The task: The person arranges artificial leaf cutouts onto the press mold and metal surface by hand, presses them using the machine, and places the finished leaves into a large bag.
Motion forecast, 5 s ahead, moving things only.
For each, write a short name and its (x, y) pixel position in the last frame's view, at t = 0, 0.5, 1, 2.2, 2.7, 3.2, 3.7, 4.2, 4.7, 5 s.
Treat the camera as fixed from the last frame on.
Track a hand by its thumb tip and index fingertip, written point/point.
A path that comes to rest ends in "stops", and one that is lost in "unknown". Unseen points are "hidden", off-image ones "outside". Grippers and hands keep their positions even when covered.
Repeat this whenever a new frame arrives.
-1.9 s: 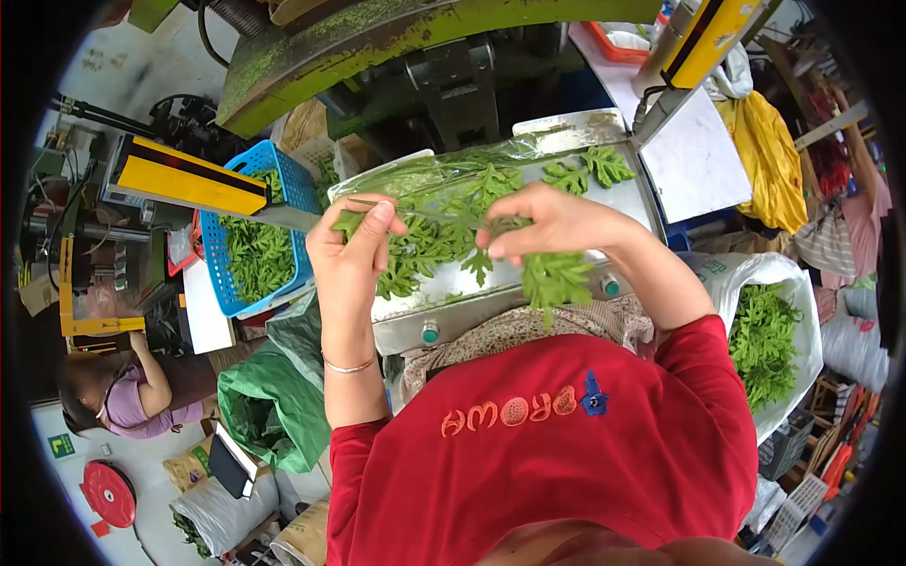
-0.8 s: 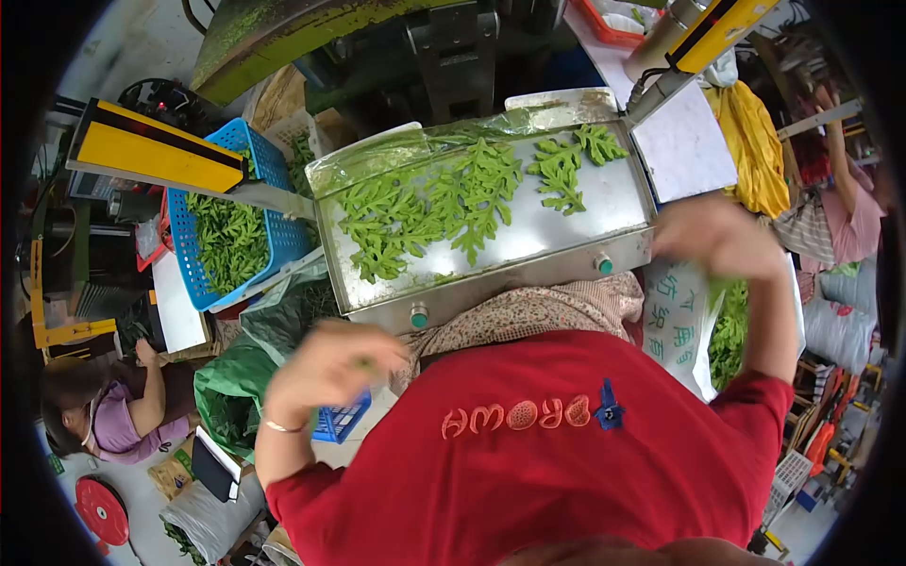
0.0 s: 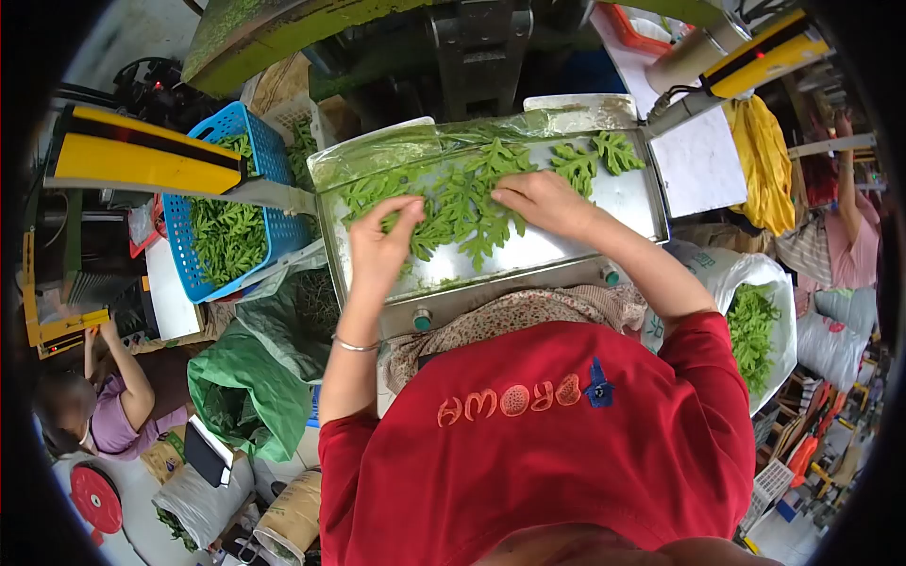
stack of green leaf cutouts: (474, 215) (488, 203) (531, 252) (446, 101) (409, 192) (369, 165) (347, 115) (331, 128) (357, 147) (363, 198)
large green leaf cutout: hidden hidden (533, 238) outside stops
large green leaf cutout: hidden hidden hidden hidden (442, 189) (369, 10) (361, 20) (359, 24) (376, 9) (376, 9)
lobed green leaf cutout: hidden hidden hidden hidden hidden hidden hidden hidden (382, 112) (385, 141)
left hand: (417, 208)/(419, 198) (470, 185)/(475, 177) (501, 212)/(506, 203) (436, 122)/(436, 116) (417, 157)/(418, 146) (377, 151)/(375, 146) (360, 125)/(358, 123) (356, 129)/(354, 123) (389, 130)/(382, 114) (402, 164)/(393, 140)
right hand: (503, 199)/(501, 186) (509, 201)/(512, 202) (536, 223)/(532, 210) outside (436, 133)/(435, 122) outside outside (368, 0)/outside (398, 115)/(390, 121) (423, 129)/(416, 136)

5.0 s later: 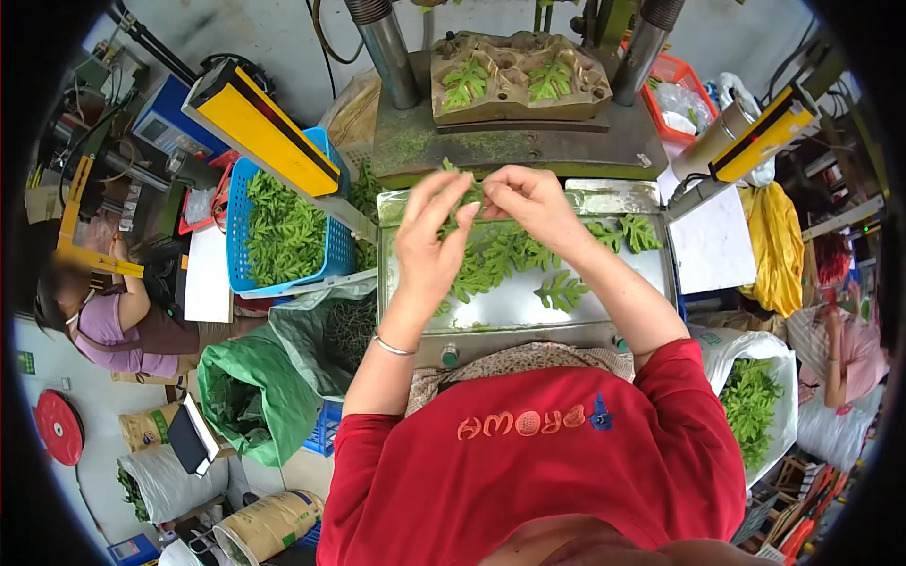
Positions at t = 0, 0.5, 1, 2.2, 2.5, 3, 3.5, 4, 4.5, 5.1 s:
stack of green leaf cutouts: (456, 219) (468, 221) (453, 208) (462, 221) (479, 205) (465, 180) (490, 229) hidden hidden hidden
lobed green leaf cutout: (462, 191) (508, 157) (484, 171) (497, 85) (492, 21) hidden hidden hidden hidden (529, 28)
lobed green leaf cutout: hidden hidden hidden hidden hidden hidden (522, 189) (549, 227) (578, 66) hidden
bunch of small green leaf cutouts: hidden hidden hidden hidden hidden hidden hidden hidden (521, 241) (512, 200)
left hand: (472, 211)/(470, 191) (464, 236)/(462, 226) (473, 206)/(468, 196) (475, 207)/(470, 199) (473, 190)/(467, 184) (452, 175)/(445, 166) (495, 214)/(492, 201) (537, 241)/(537, 238) (533, 238)/(531, 228) (516, 181)/(523, 178)
right hand: (490, 188)/(484, 193) (542, 130)/(535, 145) (499, 138)/(499, 142) (513, 77)/(516, 80) (507, 21)/(506, 19) (494, 40)/(489, 35) (523, 154)/(518, 170) (547, 187)/(542, 191) (598, 73)/(591, 69) (580, 47)/(571, 43)

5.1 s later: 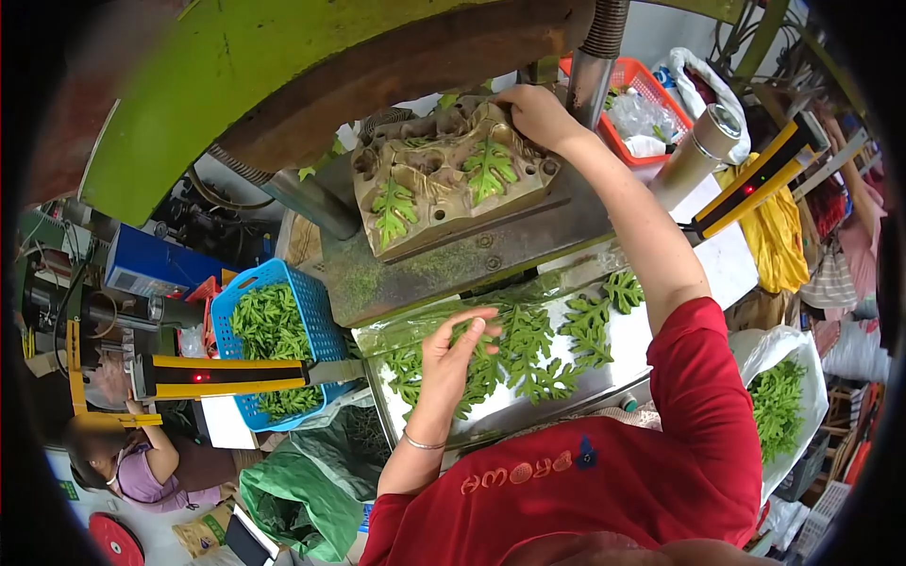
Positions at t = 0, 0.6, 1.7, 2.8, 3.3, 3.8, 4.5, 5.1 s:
bunch of small green leaf cutouts: (478, 340) (465, 386) (431, 375) (403, 362) (428, 379) (409, 338) (436, 387) hidden
small green leaf cutout: hidden (489, 363) (464, 121) stops
small green leaf cutout: hidden hidden hidden hidden (459, 254) (428, 185) stops
small green leaf cutout: hidden hidden hidden hidden hidden hidden (459, 348) (527, 145)
left hand: (477, 319)/(485, 308) (475, 378)/(475, 365) (447, 370)/(450, 362) (399, 355)/(408, 345) (437, 370)/(448, 356) (399, 324)/(415, 308) (426, 377)/(439, 357) (434, 316)/(447, 301)
right hand: (513, 105)/(501, 102) (484, 365)/(482, 351) (444, 340)/(451, 325) (372, 193)/(372, 174) (464, 230)/(464, 226) (422, 167)/(419, 161) (475, 340)/(467, 334) (533, 124)/(527, 115)

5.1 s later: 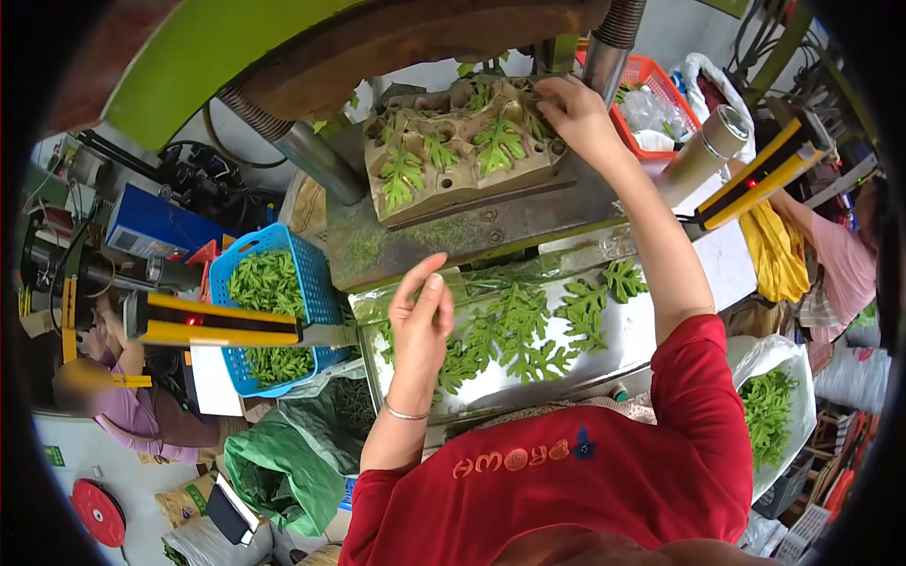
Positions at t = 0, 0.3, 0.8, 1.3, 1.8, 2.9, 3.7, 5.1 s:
bunch of pressed green leaves: hidden hidden (466, 108) (459, 112) (446, 125) (559, 369) (558, 375) (560, 427)
left hand: (434, 280)/(448, 266) (426, 215)/(435, 203) (456, 70)/(467, 66) (437, 157)/(440, 150) (451, 171)/(456, 164) (450, 442)/(442, 442) (467, 426)/(462, 413) (495, 410)/(513, 387)
right hand: (545, 105)/(541, 96) (540, 119)/(535, 115) (504, 114)/(503, 90) (537, 111)/(524, 96) (463, 54)/(452, 43) (596, 381)/(596, 378) (591, 380)/(591, 379) (520, 404)/(521, 413)

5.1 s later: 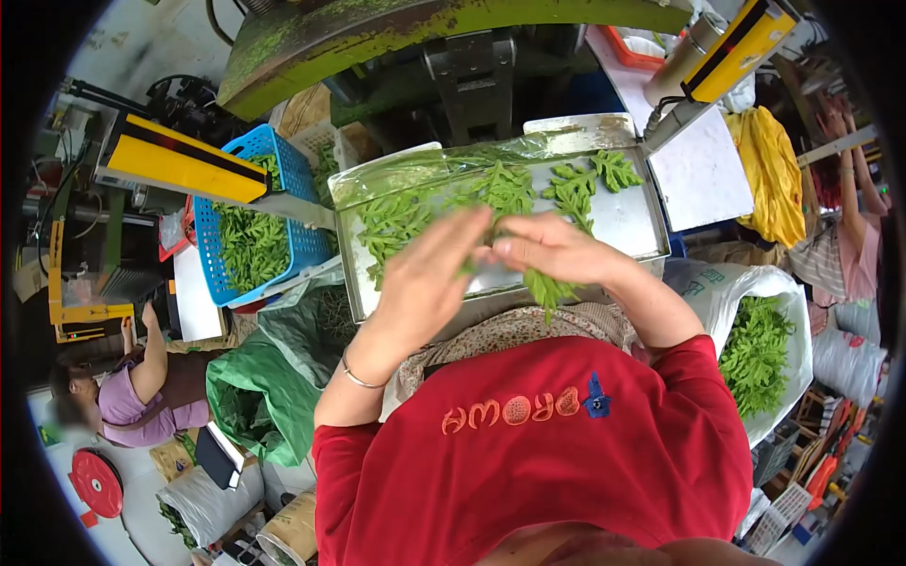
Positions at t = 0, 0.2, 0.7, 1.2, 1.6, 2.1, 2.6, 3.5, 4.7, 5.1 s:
bunch of pressed green leaves: (546, 283) (561, 339) hidden hidden hidden hidden hidden hidden hidden hidden
stack of green leaf cutouts: hidden hidden (503, 199) (503, 199) (500, 198) (486, 241) (395, 186) (447, 175) stops
large green leaf cutout: hidden hidden hidden hidden hidden (486, 248) (515, 24) (466, 17) (476, 19) (475, 22)
left hand: (469, 249)/(489, 212) (478, 325)/(486, 314) (314, 318)/(317, 312) (343, 248)/(344, 236) (478, 197)/(481, 188) (480, 220)/(480, 205) (364, 168)/(362, 155) (410, 135)/(412, 125) (411, 151)/(406, 132) (414, 163)/(405, 135)
right hand: (499, 249)/(501, 266) (518, 320)/(532, 327) (789, 255)/(793, 257) (547, 214)/(540, 196) (520, 212)/(516, 205) (498, 213)/(494, 214) outside (480, 2)/outside (499, 2)/outside (497, 11)/outside

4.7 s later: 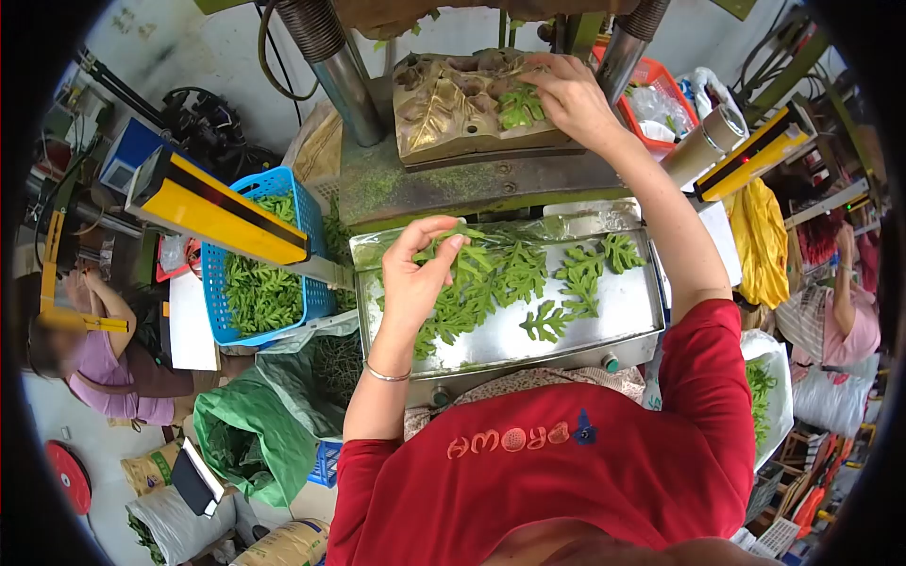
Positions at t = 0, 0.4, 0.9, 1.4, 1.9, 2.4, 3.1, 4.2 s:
stack of green leaf cutouts: (471, 258) (469, 258) (441, 255) hidden hidden hidden hidden hidden
large green leaf cutout: hidden hidden (461, 247) (426, 121) stops
lobed green leaf cutout: hidden hidden hidden hidden hidden (484, 298) (503, 295) (497, 115)
left hand: (458, 241)/(454, 222) (462, 254)/(456, 226) (452, 273)/(440, 232) (414, 239)/(416, 222) (432, 251)/(435, 243) (483, 287)/(478, 274) (501, 288)/(500, 271) (474, 269)/(468, 259)
right hand: (545, 92)/(525, 80) (541, 100)/(530, 79) (465, 228)/(468, 218) (434, 86)/(429, 80) (449, 129)/(439, 107) (497, 275)/(490, 270) (510, 271)/(520, 281) (518, 106)/(518, 106)

